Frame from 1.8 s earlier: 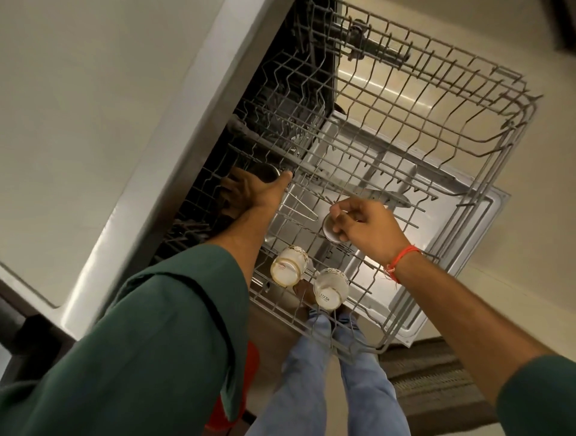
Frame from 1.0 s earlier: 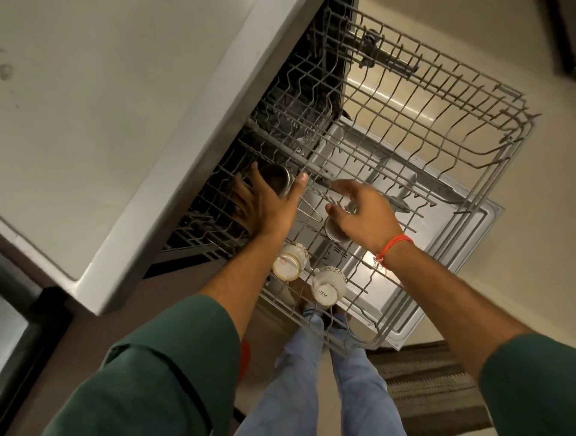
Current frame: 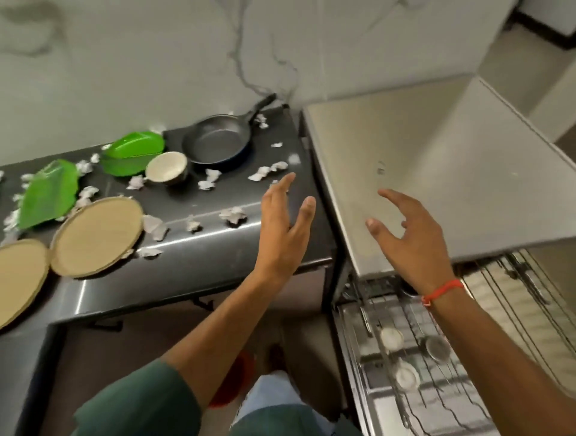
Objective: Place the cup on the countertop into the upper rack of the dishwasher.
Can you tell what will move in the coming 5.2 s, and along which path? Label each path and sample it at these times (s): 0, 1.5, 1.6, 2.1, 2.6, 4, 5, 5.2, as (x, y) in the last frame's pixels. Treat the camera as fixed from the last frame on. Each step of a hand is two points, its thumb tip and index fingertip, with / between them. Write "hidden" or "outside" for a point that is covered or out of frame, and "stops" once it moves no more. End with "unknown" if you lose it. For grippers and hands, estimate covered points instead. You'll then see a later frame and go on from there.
dark patterned cup: (167, 169) (176, 139) (195, 133) (417, 223) (570, 364) (503, 328) (506, 335) (506, 336)
left hand: (310, 198)/(294, 174) (180, 151)/(185, 149) (196, 141)/(205, 141) (399, 218)/(411, 225) (512, 330)/(509, 319) (479, 323)/(478, 307) (499, 272)/(491, 239) (440, 226)/(432, 194)
right hand: (370, 219)/(378, 189) (208, 163)/(215, 139) (213, 159)/(230, 123) (384, 251)/(430, 201) (533, 371)/outside (499, 352)/(512, 317) (504, 280)/(544, 257) (456, 248)/(485, 218)

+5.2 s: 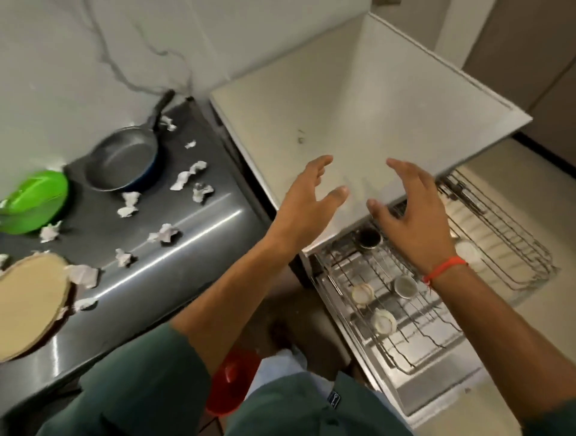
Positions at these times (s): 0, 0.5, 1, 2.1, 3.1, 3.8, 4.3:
left hand: (347, 185)/(334, 153) (202, 181)/(188, 157) (141, 230)/(116, 210) (335, 353)/(305, 311) (507, 369)/(456, 334) (495, 411)/(445, 387) (463, 396)/(450, 396)
right hand: (371, 200)/(388, 162) (236, 196)/(242, 157) (184, 229)/(175, 186) (424, 357)/(429, 310) outside outside/(560, 315) (575, 298)/(563, 299)

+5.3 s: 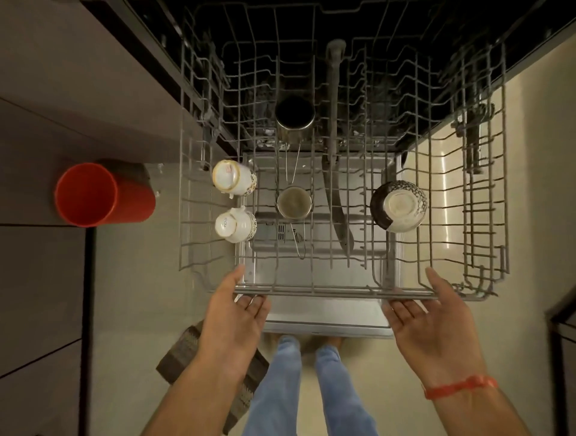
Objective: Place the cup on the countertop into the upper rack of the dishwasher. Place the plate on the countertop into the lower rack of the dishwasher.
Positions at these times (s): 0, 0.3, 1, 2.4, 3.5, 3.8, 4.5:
upper dishwasher rack: (340, 175) (341, 166) (345, 99) (340, 61) stops
lower dishwasher rack: hidden hidden hidden (322, 116) (326, 165) (328, 193) (327, 215)
left hand: (249, 271)/(255, 270) (246, 255)/(252, 255) (255, 163)/(261, 166) (280, 148)/(286, 141) (289, 230)/(291, 224) (282, 276)/(288, 270) (277, 325)/(282, 301)
right hand: (421, 270)/(408, 269) (422, 260)/(408, 258) (424, 163)/(410, 162) (382, 126)/(377, 119) (327, 227)/(326, 230) (325, 275)/(325, 277) (313, 315)/(317, 297)

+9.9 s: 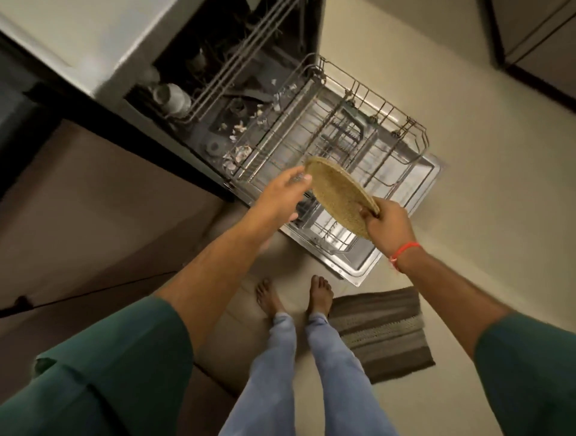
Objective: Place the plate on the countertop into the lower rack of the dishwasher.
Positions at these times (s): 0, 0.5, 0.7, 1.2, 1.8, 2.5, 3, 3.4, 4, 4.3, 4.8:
round tan plate: (342, 197) (346, 199) (336, 207) (314, 207) (315, 214) (324, 201) (319, 213) (322, 210) (327, 204) stops
left hand: (309, 175)/(305, 165) (313, 196)/(312, 187) (310, 203)/(312, 195) (302, 206)/(302, 200) (305, 204)/(303, 199) (302, 220)/(299, 213) (306, 207)/(308, 201) (313, 203)/(315, 197) (320, 198)/(317, 191) (324, 196)/(316, 191) (321, 193)/(311, 181)
right hand: (365, 210)/(356, 205) (361, 219)/(354, 208) (355, 222)/(347, 208) (336, 218)/(326, 205) (330, 235)/(335, 215) (349, 212)/(346, 208) (338, 226)/(332, 222) (340, 225)/(334, 221) (343, 224)/(340, 220) (341, 222)/(339, 221) (352, 213)/(372, 218)

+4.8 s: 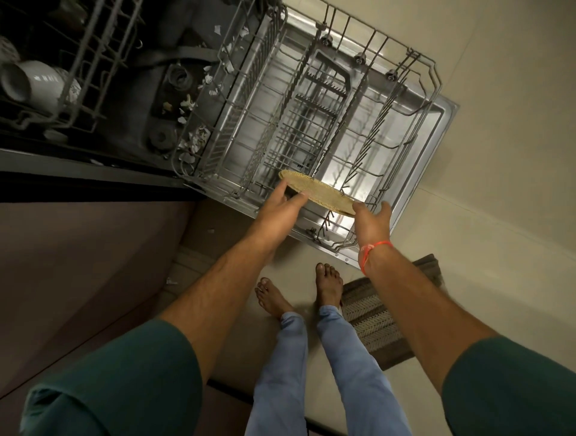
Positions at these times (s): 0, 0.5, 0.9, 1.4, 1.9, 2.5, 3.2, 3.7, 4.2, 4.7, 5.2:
round tan plate: hidden hidden hidden hidden hidden hidden hidden (370, 175) (344, 184) (335, 182) (340, 175)
left hand: (308, 191)/(291, 172) (254, 190)/(223, 160) unknown
right hand: (355, 203)/(381, 201) (308, 176)/(333, 147) unknown

